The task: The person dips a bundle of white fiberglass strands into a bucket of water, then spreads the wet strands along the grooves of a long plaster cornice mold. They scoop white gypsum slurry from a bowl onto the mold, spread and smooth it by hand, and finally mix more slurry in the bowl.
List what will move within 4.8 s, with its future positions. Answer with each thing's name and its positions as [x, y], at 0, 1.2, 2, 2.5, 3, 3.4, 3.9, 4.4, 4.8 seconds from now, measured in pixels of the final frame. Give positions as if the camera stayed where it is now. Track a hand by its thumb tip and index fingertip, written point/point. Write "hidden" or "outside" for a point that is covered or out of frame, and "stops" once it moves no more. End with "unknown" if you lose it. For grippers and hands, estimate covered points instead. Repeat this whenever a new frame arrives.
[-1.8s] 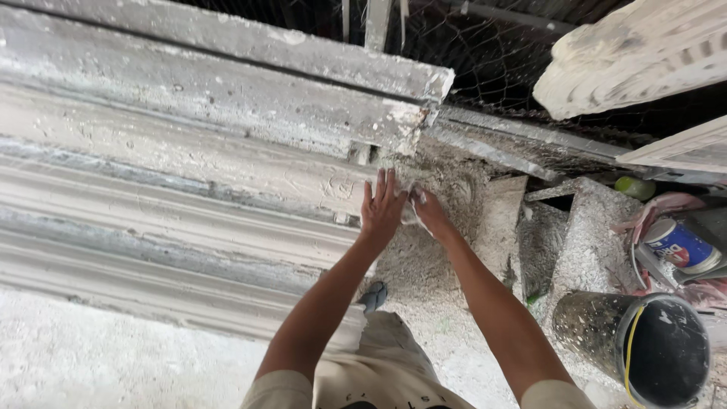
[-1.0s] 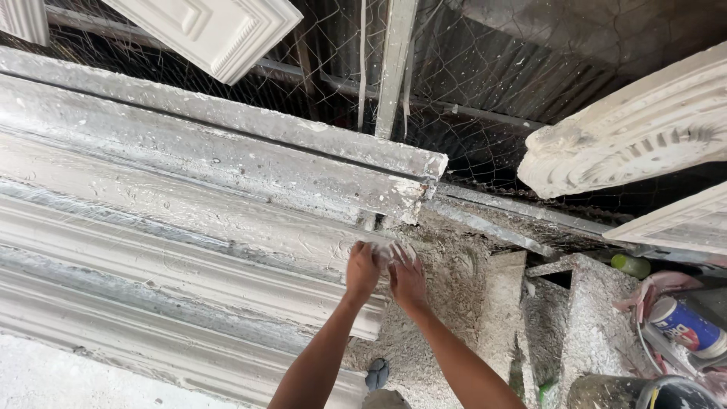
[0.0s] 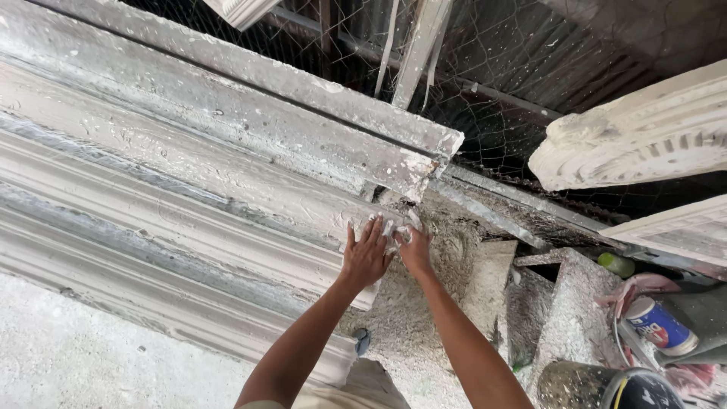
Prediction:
left hand: [394, 251]/[386, 232] [340, 251]/[331, 244] [329, 245]/[320, 239] [277, 216]/[265, 211] [254, 217]/[253, 210] [231, 207]/[231, 205] [169, 185]/[163, 177] [41, 130]/[43, 132] outside
right hand: [389, 226]/[401, 216] [346, 219]/[345, 190] [325, 238]/[313, 208] [281, 216]/[269, 185] [260, 197]/[256, 167] [269, 208]/[270, 177] [171, 177]/[160, 144] [37, 121]/[21, 85] outside

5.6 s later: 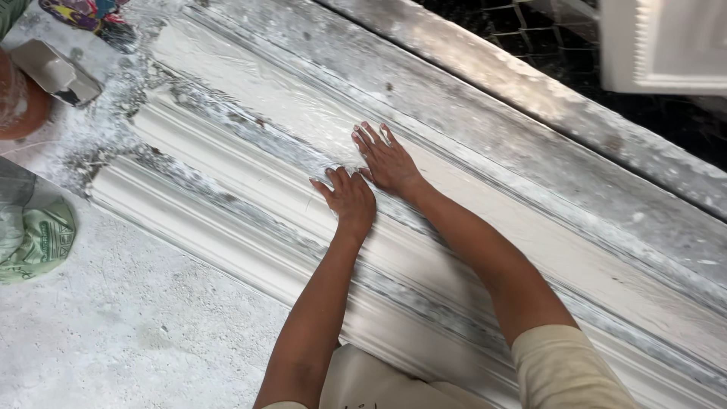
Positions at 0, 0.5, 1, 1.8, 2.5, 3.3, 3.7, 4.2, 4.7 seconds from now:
left hand: [359, 184]/[352, 178] [252, 100]/[254, 97] [319, 165]/[315, 161] [187, 67]/[184, 69] [221, 64]/[210, 56] [401, 179]/[402, 166] [498, 268]/[495, 256] [580, 339]/[576, 327] [697, 407]/[693, 395]
right hand: [356, 170]/[351, 131] [295, 123]/[302, 84] [365, 175]/[366, 138] [188, 66]/[189, 25] [260, 98]/[275, 68] [444, 193]/[461, 167] [572, 268]/[591, 245] [693, 326]/[712, 305] outside

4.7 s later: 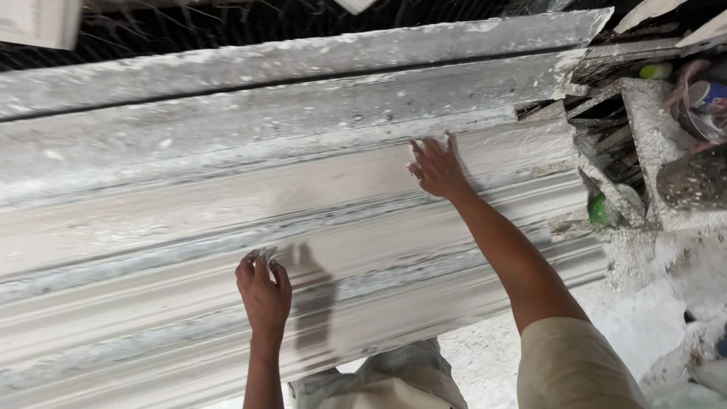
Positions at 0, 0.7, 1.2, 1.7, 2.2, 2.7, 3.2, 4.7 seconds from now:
left hand: [276, 263]/[269, 255] [427, 229]/[421, 220] [387, 267]/[373, 254] [265, 334]/[253, 332] outside outside outside outside
right hand: [407, 164]/[411, 138] [524, 166]/[515, 134] [417, 194]/[394, 173] [291, 211]/[264, 187] [67, 244]/[30, 214] outside outside outside

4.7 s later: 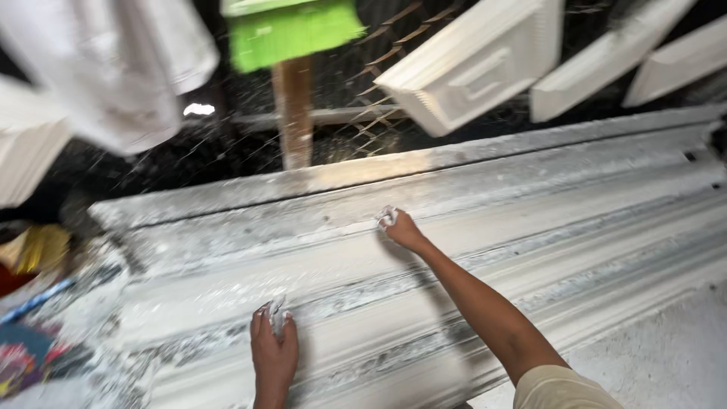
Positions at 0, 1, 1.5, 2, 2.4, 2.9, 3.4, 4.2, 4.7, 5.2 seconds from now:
small plaster-coated loop of strands: hidden hidden hidden [413, 353] outside outside outside outside [140, 304] [119, 320]
left hand: [288, 318]/[281, 307] [482, 259]/[468, 246] [488, 265]/[474, 255] [430, 368]/[409, 370] outside outside outside outside [125, 303]/[116, 297] [101, 315]/[87, 317]
right hand: [377, 221]/[378, 220] [602, 22]/[606, 12] outside [418, 339]/[409, 337] outside outside outside [238, 396]/[232, 392] [169, 327]/[161, 294] [141, 344]/[135, 311]

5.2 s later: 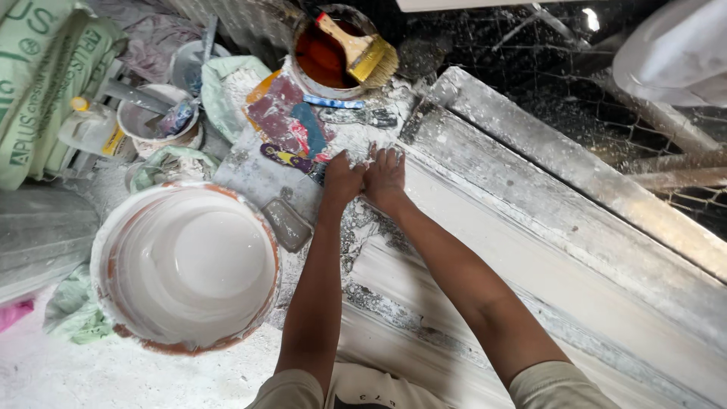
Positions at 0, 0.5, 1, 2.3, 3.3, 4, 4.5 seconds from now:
left hand: [369, 156]/[353, 145] [357, 151]/[346, 144] [363, 164]/[354, 152] [397, 194]/[389, 179] [403, 189]/[393, 178] [417, 198]/[403, 177] [376, 181]/[364, 158]
right hand: [358, 190]/[367, 158] [367, 168]/[370, 161] [408, 162]/[404, 159] [410, 186]/[419, 180] [489, 255]/[496, 231] [462, 238]/[481, 218] [374, 182]/[393, 154]

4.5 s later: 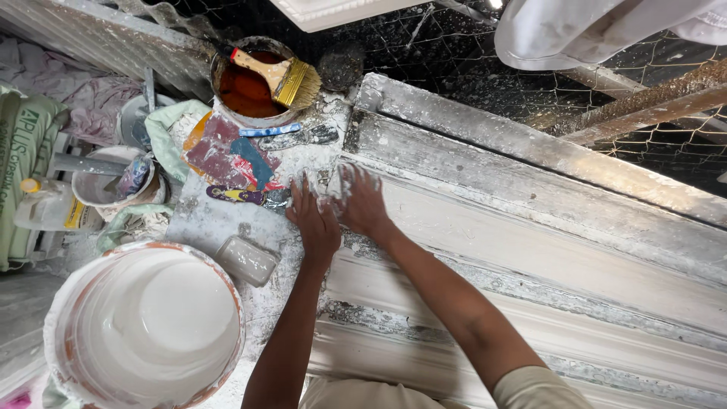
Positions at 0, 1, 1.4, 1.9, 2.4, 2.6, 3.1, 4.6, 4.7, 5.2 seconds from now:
left hand: [327, 196]/[312, 176] [339, 225]/[326, 204] [323, 241]/[312, 223] [325, 277]/[320, 262] [317, 272]/[312, 257] [319, 272]/[309, 254] [332, 300]/[312, 285] [94, 299]/[64, 296] [93, 302]/[63, 300] [99, 306]/[70, 300]
right hand: [330, 196]/[342, 164] [481, 252]/[493, 221] [386, 236]/[379, 199] [309, 178]/[307, 158] [356, 126]/[346, 138] [357, 151]/[357, 149] [365, 172]/[361, 162] [211, 277]/[211, 274] [220, 265]/[221, 263] [227, 273]/[228, 271]

